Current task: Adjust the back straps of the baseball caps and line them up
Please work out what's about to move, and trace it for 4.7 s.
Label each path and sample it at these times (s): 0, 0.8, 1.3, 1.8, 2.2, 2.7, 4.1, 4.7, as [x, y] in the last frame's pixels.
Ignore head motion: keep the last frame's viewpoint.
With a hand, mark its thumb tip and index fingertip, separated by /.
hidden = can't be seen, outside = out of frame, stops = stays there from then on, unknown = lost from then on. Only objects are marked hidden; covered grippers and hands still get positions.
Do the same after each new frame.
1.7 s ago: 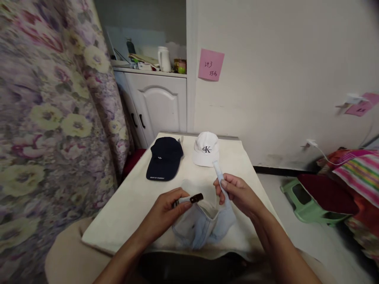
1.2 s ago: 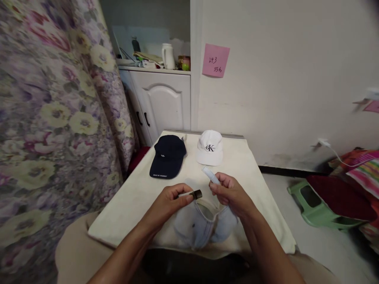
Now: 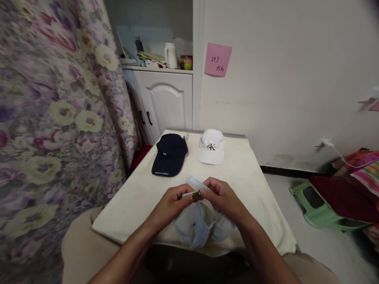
left hand: [198, 196]/[197, 202] [190, 197]/[189, 202] [183, 204]/[188, 208] [188, 205]/[190, 209] [189, 205]/[191, 209] [188, 204]/[190, 209] [191, 205]/[190, 209] [192, 204]/[190, 208]
right hand: [200, 192]/[203, 195] [209, 187]/[211, 193] [200, 206]/[199, 207] [198, 207]/[199, 211] [199, 205]/[200, 209] [198, 206]/[199, 211] [200, 204]/[202, 211] [200, 203]/[202, 209]

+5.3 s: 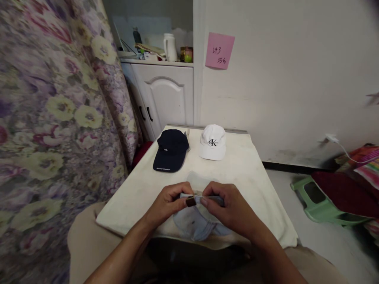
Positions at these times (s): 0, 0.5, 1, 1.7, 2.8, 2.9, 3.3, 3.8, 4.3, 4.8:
left hand: [194, 200]/[191, 204] [194, 200]/[193, 204] [193, 200]/[193, 205] [188, 201]/[191, 206] [185, 202]/[194, 203] [187, 201]/[194, 203] [192, 198]/[197, 201] [196, 198]/[193, 205] [199, 195]/[196, 203] [201, 197]/[199, 205]
right hand: [203, 201]/[205, 207] [201, 199]/[202, 206] [199, 202]/[201, 208] [199, 202]/[199, 208] [197, 207]/[196, 211] [198, 208]/[197, 212] [203, 207]/[205, 211] [201, 203]/[202, 208] [203, 198]/[206, 206] [204, 200]/[206, 209]

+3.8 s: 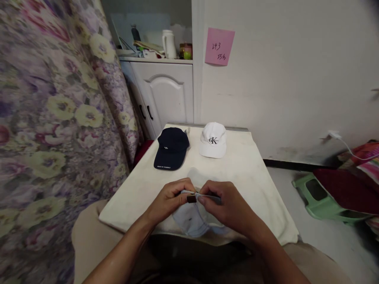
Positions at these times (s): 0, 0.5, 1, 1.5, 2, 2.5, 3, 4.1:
left hand: [195, 195]/[193, 202] [198, 192]/[196, 200] [201, 194]/[199, 202] [199, 192]/[196, 200] [199, 195]/[196, 203] [198, 194]/[196, 203] [199, 199]/[196, 203] [199, 205]/[197, 203]

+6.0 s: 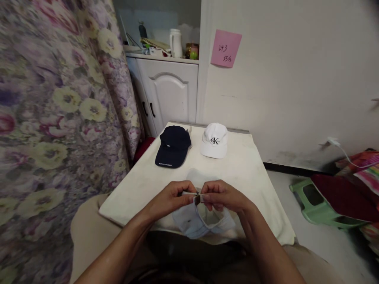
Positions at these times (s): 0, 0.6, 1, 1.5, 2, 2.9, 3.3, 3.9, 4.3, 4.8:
left hand: [199, 198]/[194, 201] [191, 183]/[195, 197] [199, 201]/[198, 202] [196, 202]/[193, 205] [194, 198]/[189, 202] [195, 202]/[194, 204] [196, 204]/[193, 206] [195, 204]/[192, 205] [199, 203]/[194, 206] [190, 181]/[196, 203]
right hand: [202, 198]/[204, 201] [205, 198]/[207, 202] [204, 200]/[206, 203] [203, 202]/[203, 206] [204, 199]/[206, 204] [206, 202]/[207, 208] [203, 204]/[206, 208] [200, 207]/[200, 205] [196, 204]/[200, 205] [198, 201]/[204, 203]

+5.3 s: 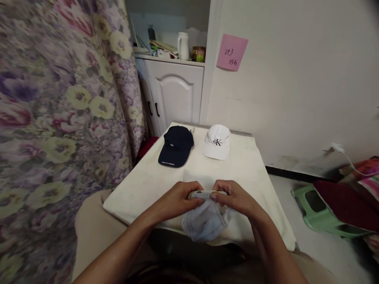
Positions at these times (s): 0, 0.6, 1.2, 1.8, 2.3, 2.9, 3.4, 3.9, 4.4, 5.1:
light blue baseball cap: [204, 217] [202, 215] [208, 217] [214, 218] [214, 218] [208, 215] [207, 217] stops
left hand: [204, 202]/[205, 201] [198, 192]/[196, 196] [206, 201]/[202, 207] [207, 203]/[210, 202] [206, 209]/[209, 201] [203, 186]/[208, 186] [210, 205]/[208, 193] [208, 201]/[207, 195] [206, 199]/[207, 194] [203, 195]/[202, 189]
right hand: [211, 197]/[217, 200] [220, 208]/[217, 205] [219, 201]/[214, 198] [219, 205]/[219, 202] [214, 209]/[213, 199] [217, 199]/[216, 189] [216, 202]/[214, 193] [212, 198]/[213, 195] [211, 197]/[212, 195] [210, 189]/[211, 190]

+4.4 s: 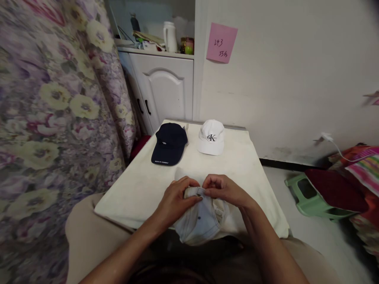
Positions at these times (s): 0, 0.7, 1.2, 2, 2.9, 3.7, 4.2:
left hand: [200, 197]/[200, 191] [196, 193]/[195, 187] [197, 194]/[197, 188] [197, 196]/[199, 190] [194, 196]/[196, 191] [194, 192]/[199, 192] [198, 194]/[199, 190]
right hand: [204, 194]/[206, 192] [203, 186]/[204, 188] [202, 187]/[202, 188] [205, 190]/[201, 190] [204, 195]/[204, 195] [199, 197]/[201, 198] [199, 192]/[204, 199]

